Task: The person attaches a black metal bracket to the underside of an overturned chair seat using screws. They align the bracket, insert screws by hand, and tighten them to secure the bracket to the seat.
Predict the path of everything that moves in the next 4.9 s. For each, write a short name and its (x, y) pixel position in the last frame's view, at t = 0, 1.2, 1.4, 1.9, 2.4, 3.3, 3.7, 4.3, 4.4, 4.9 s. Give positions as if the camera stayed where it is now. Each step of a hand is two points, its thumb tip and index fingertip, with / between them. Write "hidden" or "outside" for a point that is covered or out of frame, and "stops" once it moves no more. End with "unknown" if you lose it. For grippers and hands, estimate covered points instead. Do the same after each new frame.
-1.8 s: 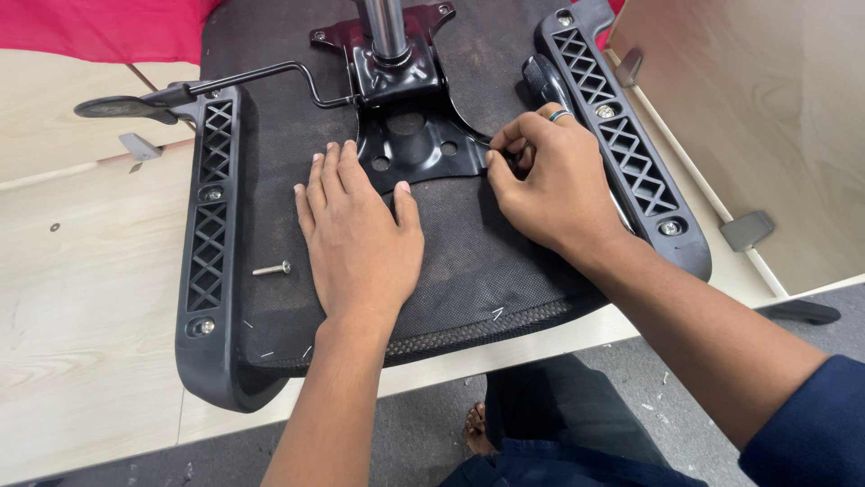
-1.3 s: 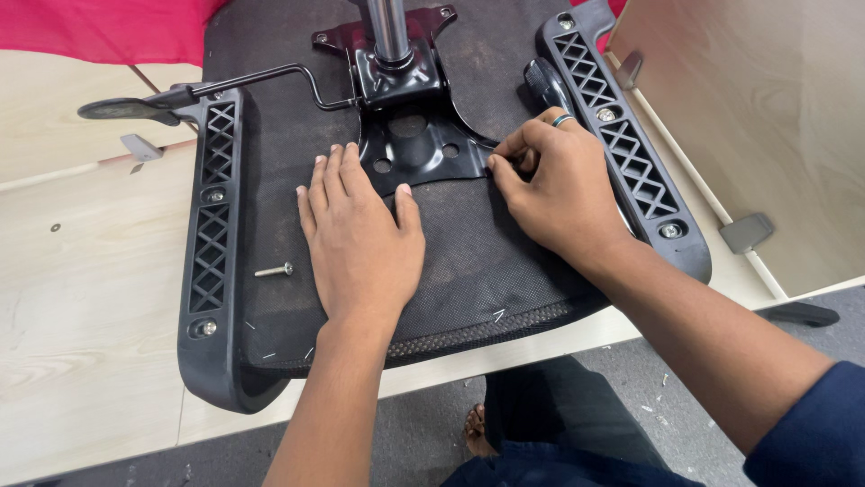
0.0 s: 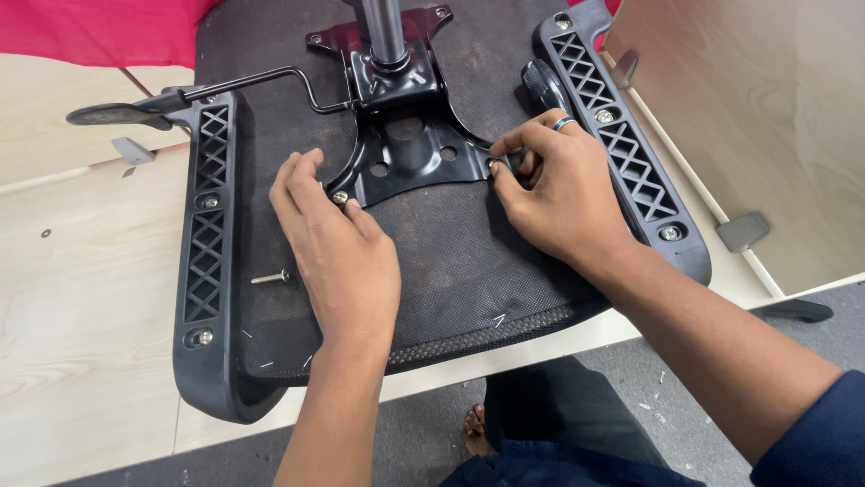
silver screw: hidden (331, 195) (334, 195) (364, 195) (414, 171) (503, 128) (502, 114) (472, 43) (466, 34) (463, 15)
silver screw: (493, 162) (493, 158) (494, 159) (495, 160) (493, 156) (511, 165) stops
left hand: (350, 201)/(310, 151) (332, 210)/(328, 204) (342, 205)/(338, 206) (377, 203)/(370, 213) (423, 189)/(414, 197) (490, 120)/(491, 136) (451, 93)/(439, 73) (458, 105)/(370, 38) (460, 100)/(373, 32) (441, 83)/(385, 47)
right hand: (498, 169)/(501, 158) (496, 162)/(499, 151) (497, 165)/(497, 157) (500, 167)/(497, 157) (492, 160)/(511, 156) (510, 148)/(497, 120) (506, 104)/(495, 80) (471, 28)/(475, 29) (467, 16)/(472, 18) outside

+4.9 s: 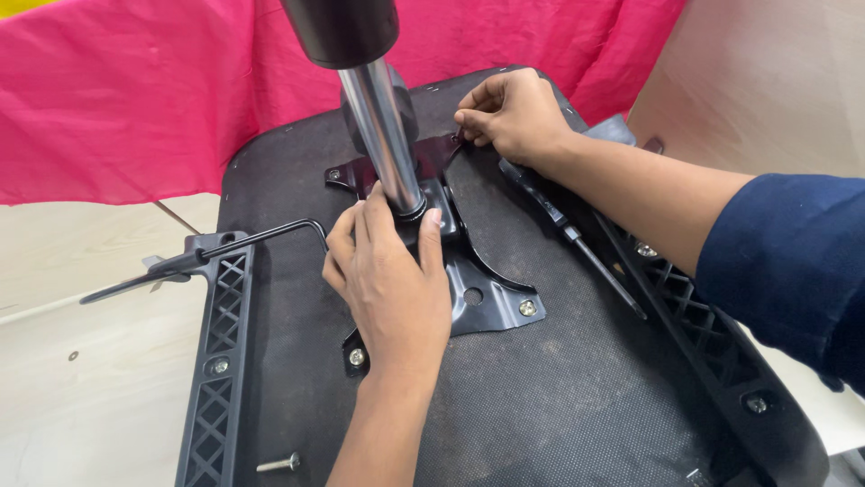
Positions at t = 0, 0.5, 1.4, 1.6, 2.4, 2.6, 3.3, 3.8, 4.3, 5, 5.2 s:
black-handled screwdriver: (564, 226) (573, 226) (535, 226) (544, 223) (520, 228) (515, 227) (531, 227) (519, 227) (512, 226) (506, 199) (525, 230)
left hand: (441, 217)/(383, 186) (503, 267)/(367, 196) (502, 256)/(372, 190) (501, 256)/(373, 191) (501, 258)/(378, 191) (502, 256)/(378, 189) (501, 258)/(378, 191) (501, 254)/(378, 189) (499, 254)/(377, 189) (554, 270)/(540, 227) (583, 281)/(541, 212)
right hand: (461, 115)/(462, 114) (454, 136)/(454, 129) (447, 132)/(458, 124) (446, 129)/(451, 120) (449, 129)/(459, 124) (447, 138)/(470, 127) (455, 131)/(461, 124) stops

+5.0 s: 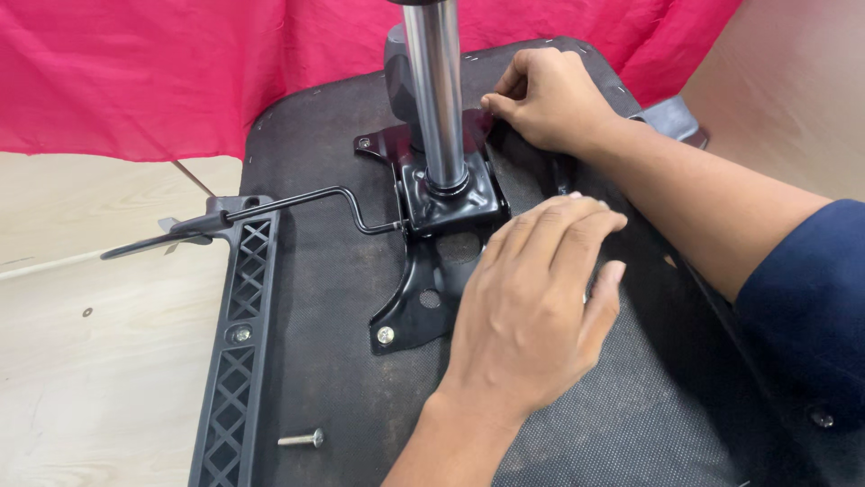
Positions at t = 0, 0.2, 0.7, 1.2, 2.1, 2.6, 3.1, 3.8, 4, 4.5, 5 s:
black-handled screwdriver: (564, 183) (577, 217) stops
left hand: (614, 267)/(601, 217) (642, 280)/(597, 198) (613, 273)/(594, 208) (613, 273)/(597, 207) (617, 273)/(600, 209) (616, 274)/(599, 210) (615, 272)/(598, 211) stops
right hand: (491, 102)/(506, 95) (496, 97)/(498, 89) (490, 102)/(509, 99) (493, 99)/(500, 82) (495, 96)/(498, 91) (497, 93)/(498, 78) (495, 91)/(493, 81) (496, 89)/(493, 79) (495, 92)/(496, 76) (496, 95)/(496, 84) (496, 96)/(500, 76)

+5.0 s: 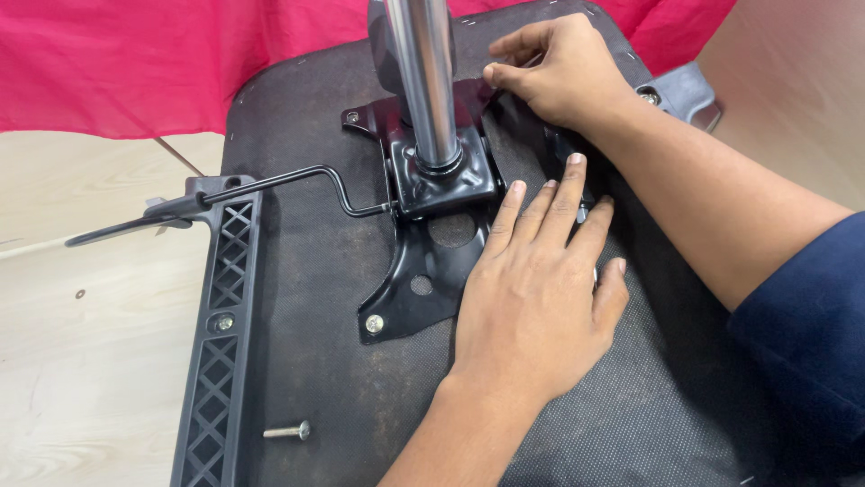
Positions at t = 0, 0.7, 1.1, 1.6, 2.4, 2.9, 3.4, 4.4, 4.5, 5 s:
right hand: (496, 71)/(500, 49) (491, 71)/(491, 49) (490, 70)/(491, 54) (491, 71)/(494, 65) (489, 67)/(496, 62) (491, 73)/(504, 54) (489, 71)/(495, 58) (491, 79)/(504, 70) (493, 79)/(497, 58) (493, 77)/(495, 66)

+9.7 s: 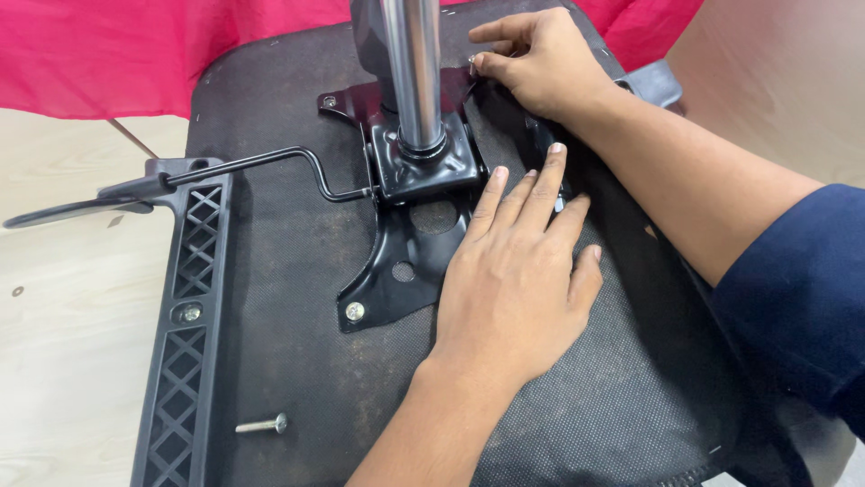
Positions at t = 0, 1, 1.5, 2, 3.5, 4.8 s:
right hand: (476, 60)/(474, 47) (477, 56)/(478, 42) (470, 65)/(470, 51) (474, 59)/(470, 50) (484, 61)/(475, 55) (502, 63)/(480, 50)

